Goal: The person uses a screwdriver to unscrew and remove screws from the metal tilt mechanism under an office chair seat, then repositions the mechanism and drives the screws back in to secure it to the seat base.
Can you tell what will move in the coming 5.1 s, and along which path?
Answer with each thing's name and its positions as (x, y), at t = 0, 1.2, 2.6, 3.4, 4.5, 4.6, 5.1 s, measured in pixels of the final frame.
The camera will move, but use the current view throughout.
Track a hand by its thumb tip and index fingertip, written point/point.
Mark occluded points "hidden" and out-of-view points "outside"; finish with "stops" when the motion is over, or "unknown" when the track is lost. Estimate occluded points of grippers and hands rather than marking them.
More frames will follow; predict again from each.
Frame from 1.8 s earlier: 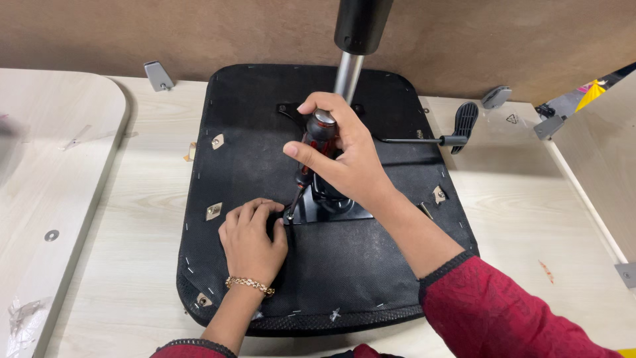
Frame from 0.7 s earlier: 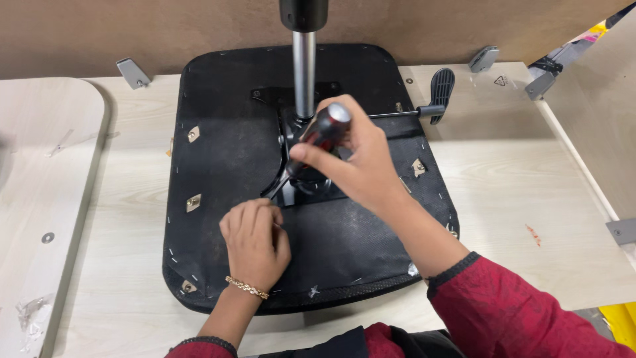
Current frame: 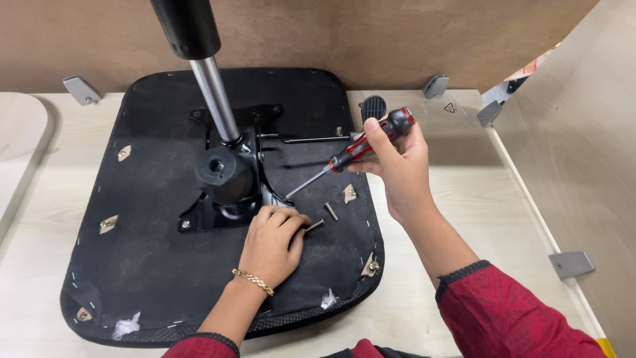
red and black screwdriver: (356, 150) (347, 63) (331, 59) stops
long metal screw: (314, 226) (279, 98) hidden hidden hidden hidden hidden
left hand: (302, 233)/(306, 222) (271, 100)/(276, 91) (270, 96)/(268, 95) (272, 103)/(271, 101) (266, 95)/(266, 97) (269, 94)/(265, 94) (264, 96)/(267, 88)
right hand: (373, 122)/(378, 126) (350, 60)/(365, 52) (336, 46)/(341, 48) (334, 46)/(341, 50) (333, 47)/(335, 53) (332, 47)/(331, 53) (333, 48)/(337, 52)

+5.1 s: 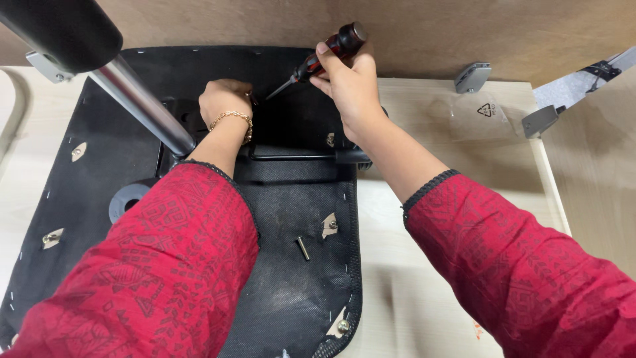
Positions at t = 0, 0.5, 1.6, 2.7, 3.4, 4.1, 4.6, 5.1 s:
red and black screwdriver: (314, 63) (316, 59) (312, 56) (264, 33) (250, 29) (242, 36) (238, 41) (223, 40)
left hand: (242, 94)/(246, 84) (255, 100)/(260, 96) (253, 95)/(248, 93) (255, 104)/(253, 99) (250, 97)/(254, 82) (249, 89)/(249, 85) (256, 85)/(247, 82) (252, 82)/(250, 84)
right hand: (320, 45)/(329, 47) (322, 43)/(334, 46) (322, 40)/(332, 40) (252, 31)/(275, 13) (229, 46)/(243, 25) (235, 57)/(234, 22) (241, 64)/(224, 39) (228, 65)/(238, 50)

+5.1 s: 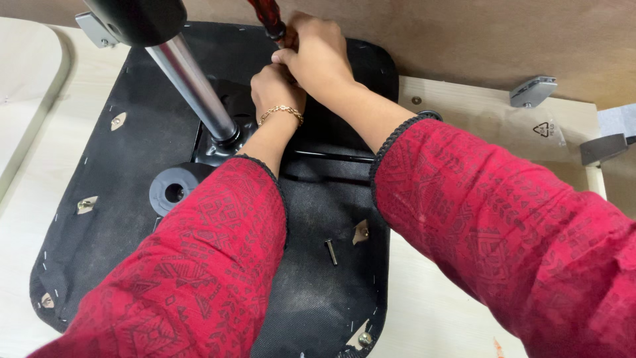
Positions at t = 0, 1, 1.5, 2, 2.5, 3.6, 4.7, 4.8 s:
red and black screwdriver: (275, 28) (282, 20) (274, 27) (294, 19) (278, 20) (279, 29) (294, 30) (298, 30)
left hand: (296, 74)/(293, 75) (300, 73)/(284, 50) (294, 41)/(276, 27) (302, 20)/(285, 8) (295, 21)/(272, 28) (303, 31)/(279, 31) (299, 45)/(281, 20) (299, 49)/(292, 22)
right hand: (276, 54)/(288, 40) (289, 53)/(290, 50) (289, 53)/(289, 52) (301, 63)/(301, 66) (293, 63)/(294, 49) (288, 78)/(287, 61) (298, 76)/(299, 70) (300, 67)/(302, 74)

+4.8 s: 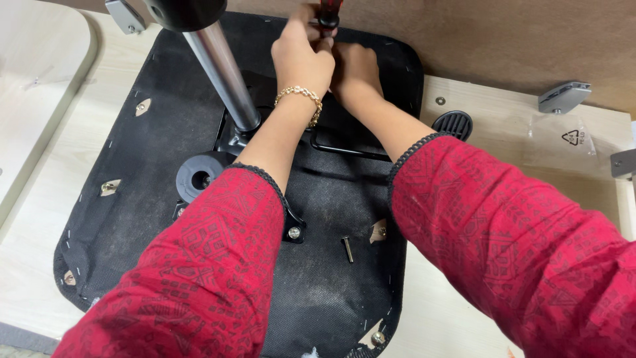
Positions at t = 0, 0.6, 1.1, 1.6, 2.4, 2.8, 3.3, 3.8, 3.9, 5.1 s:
red and black screwdriver: (328, 20) (327, 25) (328, 25) (317, 25) (313, 20) (300, 1) (313, 8) (341, 20) (343, 18) (335, 30)
long metal screw: hidden hidden hidden hidden hidden (323, 84) (319, 91) (319, 91) (319, 91) (313, 104)
left hand: (329, 40)/(324, 11) (331, 41)/(314, 28) (332, 40)/(314, 32) (331, 36)/(312, 21) (317, 40)/(312, 30) (322, 7)/outside (328, 11)/outside (305, 50)/(306, 11) (293, 50)/(305, 8) (273, 124)/(291, 111)
right hand: (327, 58)/(328, 65) (326, 69)/(328, 58) (328, 65)/(330, 63) (326, 62)/(331, 59) (321, 64)/(321, 53) (319, 69)/(322, 60) (310, 54)/(325, 34) (314, 53)/(330, 5) (316, 42)/outside (332, 36)/(333, 0)

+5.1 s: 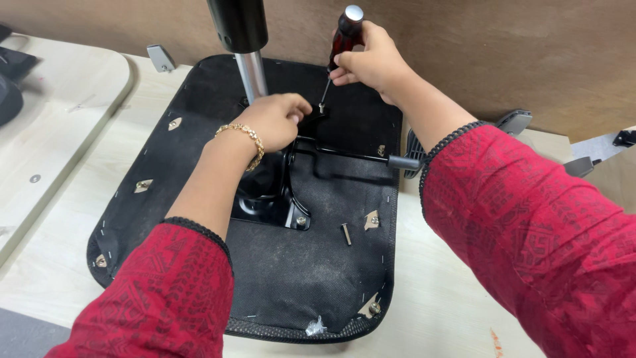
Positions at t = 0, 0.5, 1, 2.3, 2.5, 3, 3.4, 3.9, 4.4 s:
red and black screwdriver: (338, 55) (340, 59) (346, 65) (352, 61) (346, 58) (345, 55) (331, 52) (339, 58) (337, 58)
left hand: (293, 117)/(305, 111) (295, 125)/(301, 121) (294, 125)/(300, 123) (293, 126)/(298, 124) (293, 127)/(298, 124) (294, 127)/(298, 125) (297, 128)/(299, 125) (330, 81)/(309, 62) (352, 34)/(339, 26)
right hand: (336, 58)/(336, 36) (333, 70)/(338, 38) (333, 72)/(336, 51) (335, 70)/(345, 59) (339, 68)/(340, 52) (342, 63)/(347, 47) (322, 65)/(332, 51) (324, 74)/(348, 54) (325, 78)/(332, 37)

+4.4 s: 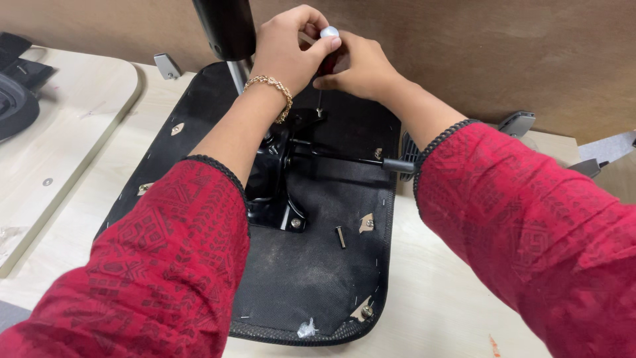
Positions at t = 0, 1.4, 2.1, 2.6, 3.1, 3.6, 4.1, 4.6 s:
red and black screwdriver: (325, 64) (315, 66) (341, 71) (330, 52) (318, 57) (322, 58) (311, 59) (317, 60)
left hand: (338, 40)/(325, 31) (324, 55)/(316, 29) (325, 127)/(319, 106) (284, 177)/(284, 173) (282, 176)/(280, 170) (283, 174)/(281, 168) stops
right hand: (314, 83)/(320, 43) (314, 71)/(324, 44) (334, 83)/(337, 56) (317, 62)/(325, 44) (308, 67)/(310, 49) (318, 77)/(316, 70) (312, 83)/(310, 80) (313, 86)/(320, 80)

